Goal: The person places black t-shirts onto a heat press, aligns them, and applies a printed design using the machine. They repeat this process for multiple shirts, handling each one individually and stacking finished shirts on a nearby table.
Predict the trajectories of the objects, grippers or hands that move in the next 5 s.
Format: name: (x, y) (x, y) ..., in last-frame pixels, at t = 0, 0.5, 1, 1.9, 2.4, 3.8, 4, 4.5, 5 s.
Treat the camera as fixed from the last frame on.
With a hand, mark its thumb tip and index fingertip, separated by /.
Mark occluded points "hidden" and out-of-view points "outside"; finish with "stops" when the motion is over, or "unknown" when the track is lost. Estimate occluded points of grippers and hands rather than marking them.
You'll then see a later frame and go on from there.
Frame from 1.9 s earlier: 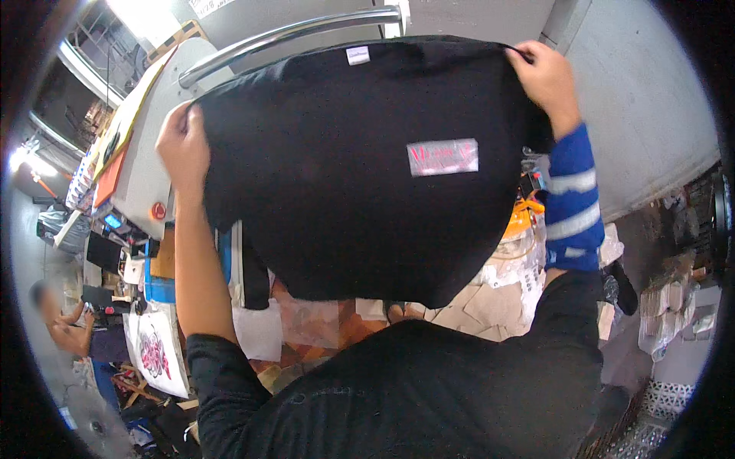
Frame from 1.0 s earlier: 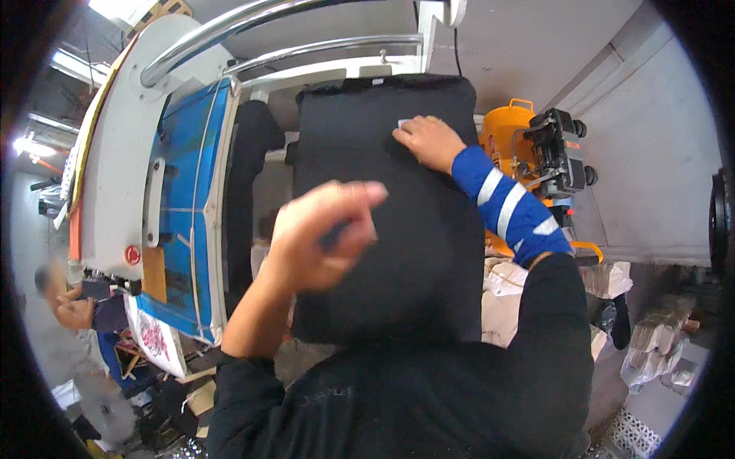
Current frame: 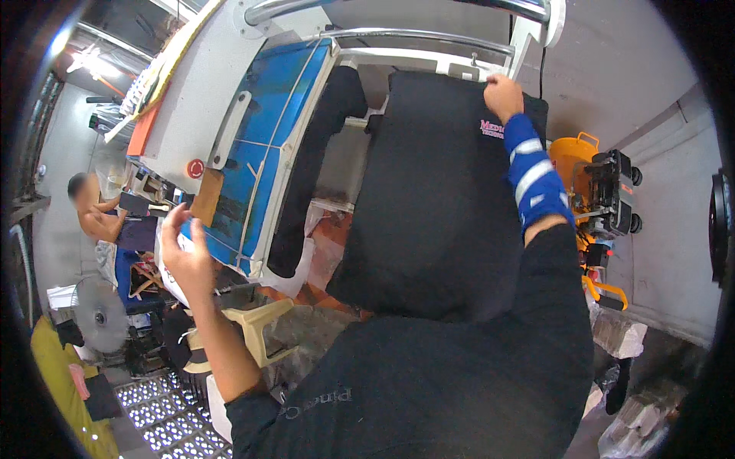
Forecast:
black t-shirt with small pink chest logo: (436, 195) (305, 200) stops
blue and white heat press head: (232, 147) (239, 141) (253, 160) (394, 146) (439, 130) (205, 242) stops
black t-shirt with large graphic transfer: hidden hidden hidden (231, 185) (231, 185) (181, 177) (114, 233) (175, 431) (247, 432)
left hand: (194, 222)/(182, 207) (203, 189)/(194, 192) (229, 201)/(214, 198) (245, 257)/(247, 258) (294, 266)/(298, 270) (153, 198)/(157, 191) (126, 271)/(128, 258) outside (290, 441)/(293, 451)
right hand: (491, 85)/(489, 76) (548, 243)/(546, 237) (492, 246)/(493, 247) (475, 184)/(555, 196) (557, 186)/(600, 195) (246, 118)/(246, 110) (119, 114)/(132, 86) (133, 366)/(134, 367) (250, 353)/(246, 349)

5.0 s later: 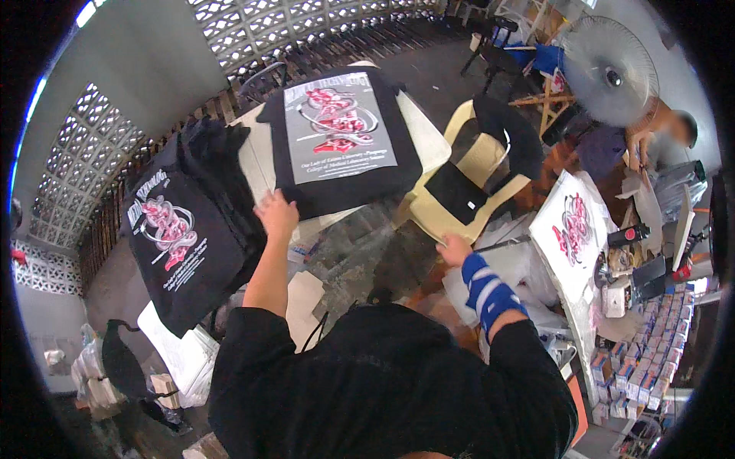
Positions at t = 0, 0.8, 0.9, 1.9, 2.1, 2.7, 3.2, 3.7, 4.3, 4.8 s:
plain black t-shirt: (456, 192) (456, 192) (456, 192) (466, 214) (500, 289) (488, 342) (478, 389) (443, 391) (436, 384) (451, 428)
beige cardboard insert: hidden hidden hidden hidden hidden (447, 366) (481, 349) (505, 348) (396, 437) hidden
left hand: (297, 204)/(279, 192) (447, 267)/(441, 264) (449, 265)/(442, 263) (434, 226)/(436, 224) (457, 284)/(454, 283) (508, 264)/(507, 267) (505, 340)/(497, 339) (512, 333)/(512, 330) (415, 402)/(416, 408) (460, 416)/(438, 418)
right hand: (436, 246)/(443, 238) (437, 387)/(433, 388) (438, 387)/(435, 387) (438, 301)/(433, 307) (480, 282)/(464, 278) (419, 395)/(421, 392) (450, 390)/(443, 385) (412, 398)/(400, 395) (414, 362)/(399, 362) (415, 422)/(428, 418)

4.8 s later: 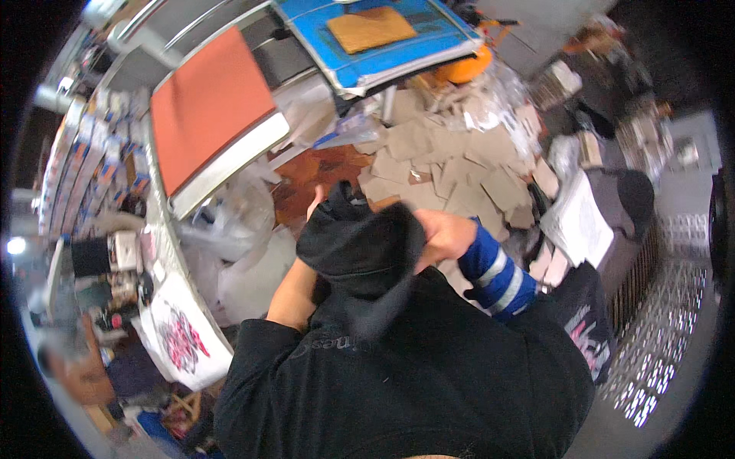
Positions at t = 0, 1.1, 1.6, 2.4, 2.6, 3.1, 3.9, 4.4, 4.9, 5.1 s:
plain black t-shirt: (362, 252) (234, 266) (186, 301) (244, 283) (246, 287) (191, 267) (140, 267) (161, 240) (363, 216) (432, 213)
left hand: (321, 185)/(349, 188) (199, 268)/(189, 271) (143, 318)/(137, 311) (173, 362)/(164, 356) (173, 354)/(169, 352) (152, 291)/(149, 293) (142, 297)/(135, 297) (137, 251)/(136, 250) (276, 170)/(276, 161) (354, 97)/(360, 85)
right hand: (407, 270)/(384, 255) (281, 201)/(298, 182) (319, 168)/(319, 138) (373, 147)/(353, 141) (377, 136)/(369, 129) (377, 117)/(366, 108) (269, 124)/(255, 122) (390, 140)/(382, 131) (515, 195)/(517, 189) (571, 184)/(571, 173)

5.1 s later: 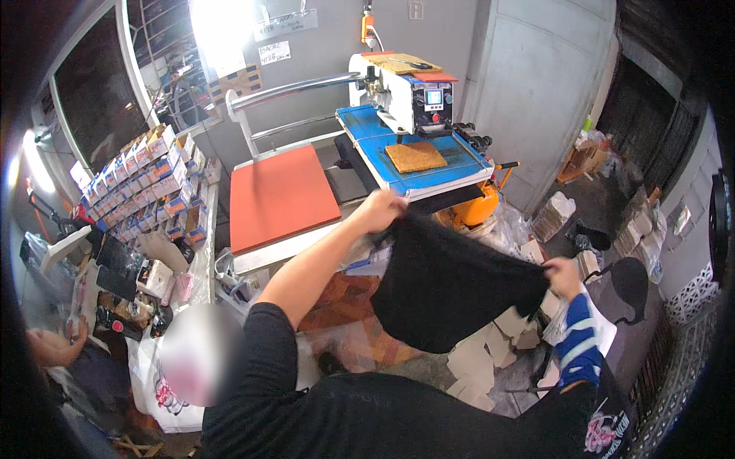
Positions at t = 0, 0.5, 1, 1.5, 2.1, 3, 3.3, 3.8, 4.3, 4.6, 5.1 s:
plain black t-shirt: (448, 281) (423, 354) (325, 328) (275, 287) (266, 243) (282, 222) (284, 216) (278, 209) (283, 217) (281, 219) (287, 219)
left hand: (400, 217)/(404, 210) (381, 310)/(382, 307) (249, 323)/(247, 316) (208, 293)/(208, 287) (195, 257)/(196, 256) (221, 178)/(218, 181) (256, 177)/(251, 171) (247, 253)/(236, 238) (227, 266)/(232, 269) (221, 272)/(225, 274) (231, 279)/(239, 288)
right hand: (549, 273)/(548, 265) (524, 344)/(526, 340) (421, 290)/(418, 287) (387, 247)/(382, 244) (371, 191)/(366, 191) (321, 147)/(324, 147) (286, 167)/(293, 159) (317, 227)/(324, 208) (354, 222)/(356, 229) (357, 229)/(358, 234) (363, 232)/(359, 242)

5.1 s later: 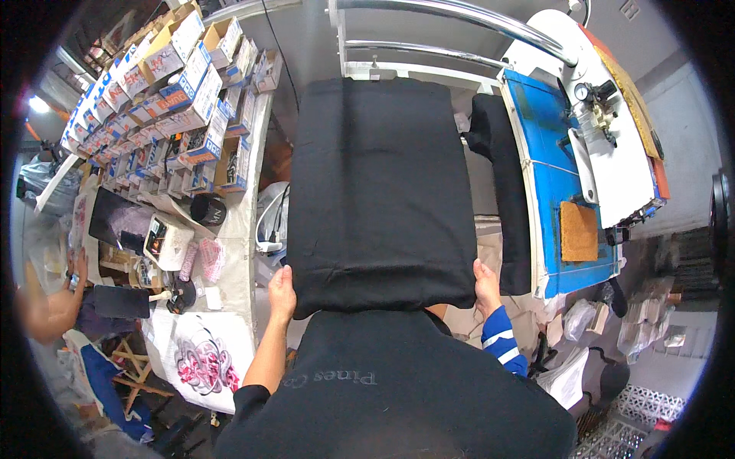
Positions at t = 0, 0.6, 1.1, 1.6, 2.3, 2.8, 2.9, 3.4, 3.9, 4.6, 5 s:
plain black t-shirt: (382, 195) (381, 199) (377, 197) (372, 206) (383, 209) (377, 199) (378, 196) (377, 184) (370, 184) (378, 185) (376, 179)
left hand: (284, 268)/(292, 273) (282, 279)/(289, 281) (285, 261)/(292, 256) (281, 264)/(289, 261) (270, 265)/(279, 255) (290, 275)/(300, 273) (297, 274)/(308, 275) (284, 122)/(300, 123) (278, 118)/(275, 121) (293, 114)/(288, 113) (361, 104)/(358, 94)
right hand: (476, 257)/(463, 260) (472, 271)/(463, 275) (470, 258)/(464, 255) (482, 257)/(477, 255) (477, 260)/(472, 258) (462, 265)/(450, 263) (459, 267)/(448, 265) (450, 117)/(439, 117) (458, 113)/(459, 123) (460, 123)/(460, 132) (382, 104)/(389, 96)

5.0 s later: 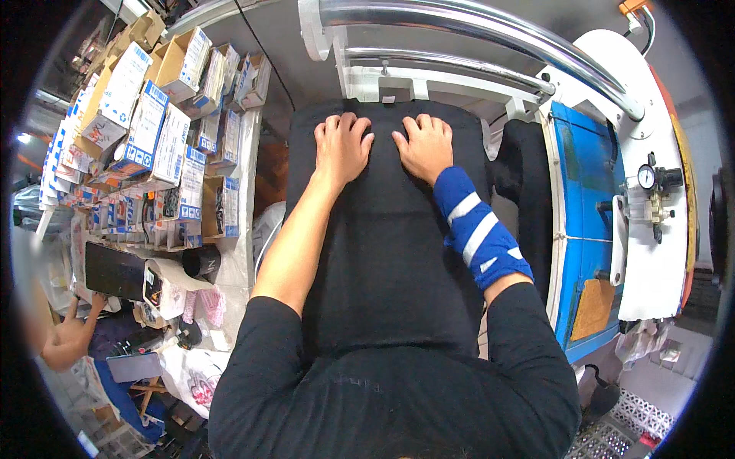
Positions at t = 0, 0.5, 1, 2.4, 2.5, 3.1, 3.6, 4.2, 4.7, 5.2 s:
plain black t-shirt: (388, 224) (393, 219) (386, 217) (391, 247) (391, 247) (389, 253) (387, 236) stops
small pink logo transfer: hidden hidden hidden hidden hidden hidden (213, 332) (209, 316) (190, 306) (317, 357)
left hand: (371, 136)/(367, 121) (350, 120)/(344, 112) (286, 143)/(295, 145) (290, 315)/(295, 311) (290, 314)/(294, 310) (287, 314)/(292, 303) (373, 347)/(375, 325) (232, 307)/(230, 304) (215, 298)/(210, 296) (331, 317)/(334, 309)
right hand: (398, 135)/(407, 122) (405, 125)/(414, 120) (484, 137)/(475, 140) (488, 307)/(480, 305) (489, 307)/(480, 305) (496, 308)/(490, 304) (406, 341)/(410, 318) (421, 350)/(415, 346) (426, 348)/(421, 343) (396, 334)/(394, 325)

